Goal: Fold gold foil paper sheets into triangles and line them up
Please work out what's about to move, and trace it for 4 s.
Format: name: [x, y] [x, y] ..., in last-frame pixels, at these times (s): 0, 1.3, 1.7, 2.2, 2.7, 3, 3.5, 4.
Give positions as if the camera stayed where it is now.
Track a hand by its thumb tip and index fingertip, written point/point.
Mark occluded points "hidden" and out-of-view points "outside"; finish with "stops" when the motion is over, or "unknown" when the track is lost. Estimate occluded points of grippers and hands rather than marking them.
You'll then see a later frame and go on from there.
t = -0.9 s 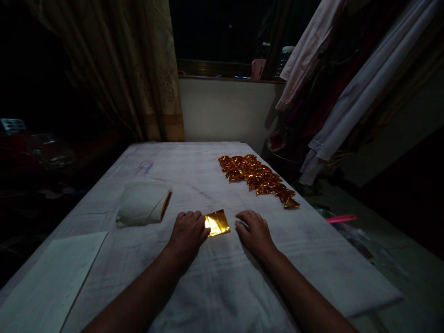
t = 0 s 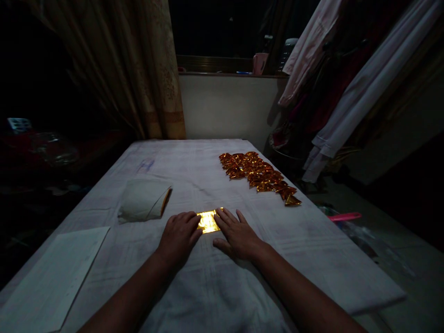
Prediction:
left hand: [200, 229]/[202, 219] [208, 228]/[211, 218] [197, 232]/[203, 217] [200, 236]/[203, 235] [201, 233]/[203, 239] [201, 227]/[197, 233] [197, 223]/[192, 232] [197, 223]/[190, 233]
right hand: [212, 243]/[212, 217] [220, 254]/[215, 227] [220, 254]/[216, 227] [220, 243]/[216, 230] [220, 229]/[216, 228] [223, 221]/[222, 224] [222, 218]/[226, 221] [221, 217]/[228, 222]

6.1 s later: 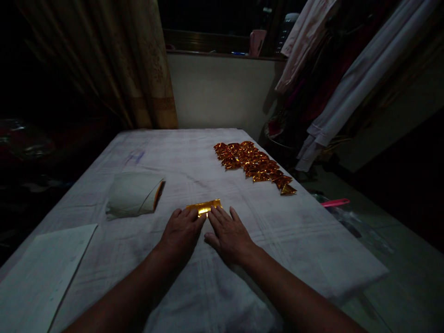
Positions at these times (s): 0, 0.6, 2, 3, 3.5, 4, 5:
gold foil paper sheet: [204, 209] [204, 210] [204, 209] [203, 210] [203, 212] [198, 212] [199, 236]
left hand: [197, 225]/[206, 217] [181, 232]/[193, 223] [192, 236]/[197, 220] [191, 217]/[187, 202] [190, 218]/[187, 206] [185, 204]/[183, 207] [206, 216]/[218, 195]
right hand: [204, 234]/[206, 214] [215, 232]/[218, 212] [205, 235]/[205, 213] [220, 211]/[215, 198] [221, 210]/[215, 205] [213, 217]/[206, 211] [211, 217]/[209, 217]

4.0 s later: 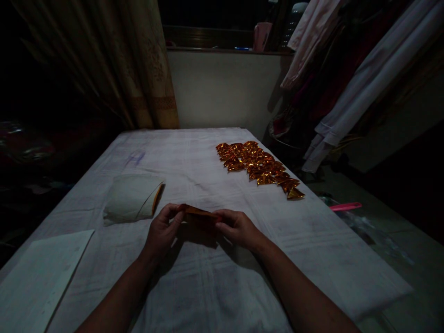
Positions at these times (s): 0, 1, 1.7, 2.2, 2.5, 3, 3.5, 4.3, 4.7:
gold foil paper sheet: [199, 218] [200, 244] [200, 221] stops
left hand: [185, 211]/[183, 212] [208, 221]/[220, 200] [191, 239]/[192, 238] [186, 227]/[186, 223] [186, 226]/[186, 225] [186, 227]/[186, 230] [204, 247]/[207, 232] [194, 249]/[198, 235] [185, 248]/[186, 240]
right hand: [214, 225]/[208, 217] [213, 222]/[210, 223] [220, 231]/[216, 231] [220, 221]/[223, 227] [219, 221]/[222, 227] [219, 221]/[222, 227] [219, 221]/[221, 225] [219, 248]/[213, 227] [218, 250]/[215, 226]

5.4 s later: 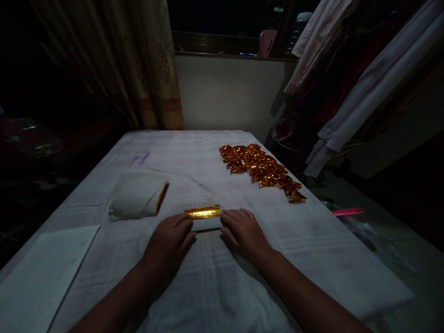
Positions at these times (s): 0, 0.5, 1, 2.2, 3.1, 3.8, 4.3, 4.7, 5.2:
gold foil paper sheet: [204, 218] [202, 217] [203, 222] [209, 231] [205, 222] stops
left hand: [193, 233]/[194, 225] [189, 231]/[188, 229] [186, 224]/[185, 226] [203, 246]/[209, 230] [195, 233]/[197, 215] [212, 256]/[214, 231] stops
right hand: [222, 230]/[218, 219] [220, 228]/[218, 212] [222, 224]/[218, 224] [223, 238]/[217, 229] [217, 222]/[220, 226] [217, 219]/[221, 225] [217, 220]/[221, 224] [220, 219]/[220, 217] [211, 241]/[207, 221]

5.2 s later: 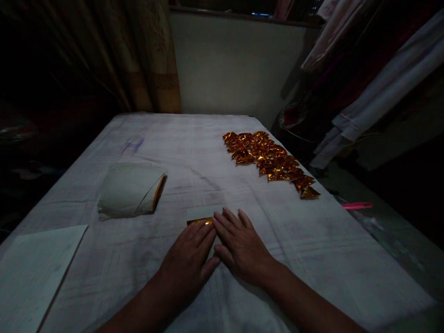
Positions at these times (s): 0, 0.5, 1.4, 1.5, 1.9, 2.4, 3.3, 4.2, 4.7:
gold foil paper sheet: [207, 218] [211, 221] [206, 222] [206, 223] [205, 223] [208, 217] [215, 220] stops
left hand: [217, 256]/[219, 230] [214, 255]/[218, 231] [189, 256]/[193, 237] [191, 255]/[191, 241] [187, 247]/[192, 237] [189, 229]/[194, 232] [203, 240]/[200, 245] [202, 233]/[196, 242] [203, 233]/[196, 241]
right hand: [216, 242]/[211, 220] [222, 250]/[221, 221] [214, 253]/[218, 221] [206, 256]/[210, 222] [210, 257]/[211, 224] [221, 235]/[219, 213] [212, 235]/[213, 240] [214, 233]/[216, 236] [210, 232]/[213, 232]

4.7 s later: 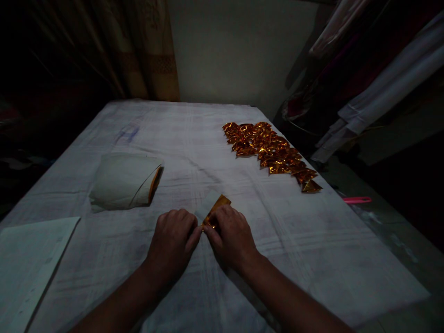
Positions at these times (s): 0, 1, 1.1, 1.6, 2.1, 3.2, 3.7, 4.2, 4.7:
gold foil paper sheet: [215, 211] [214, 212] [214, 212] [214, 212] [215, 216] [209, 219] [204, 228] stops
left hand: [200, 226]/[194, 234] [200, 225]/[196, 227] [200, 226]/[200, 227] [208, 227]/[206, 228] [202, 226]/[201, 229] [193, 230]/[199, 228] [199, 254]/[216, 234] [206, 255]/[218, 233] [211, 257]/[220, 236]
right hand: [207, 225]/[211, 225] [214, 225]/[214, 227] [214, 224]/[213, 226] [231, 212]/[218, 203] [231, 218]/[219, 206] [220, 224]/[213, 219] [220, 238]/[218, 236] [223, 229]/[225, 234] [222, 227]/[226, 232]

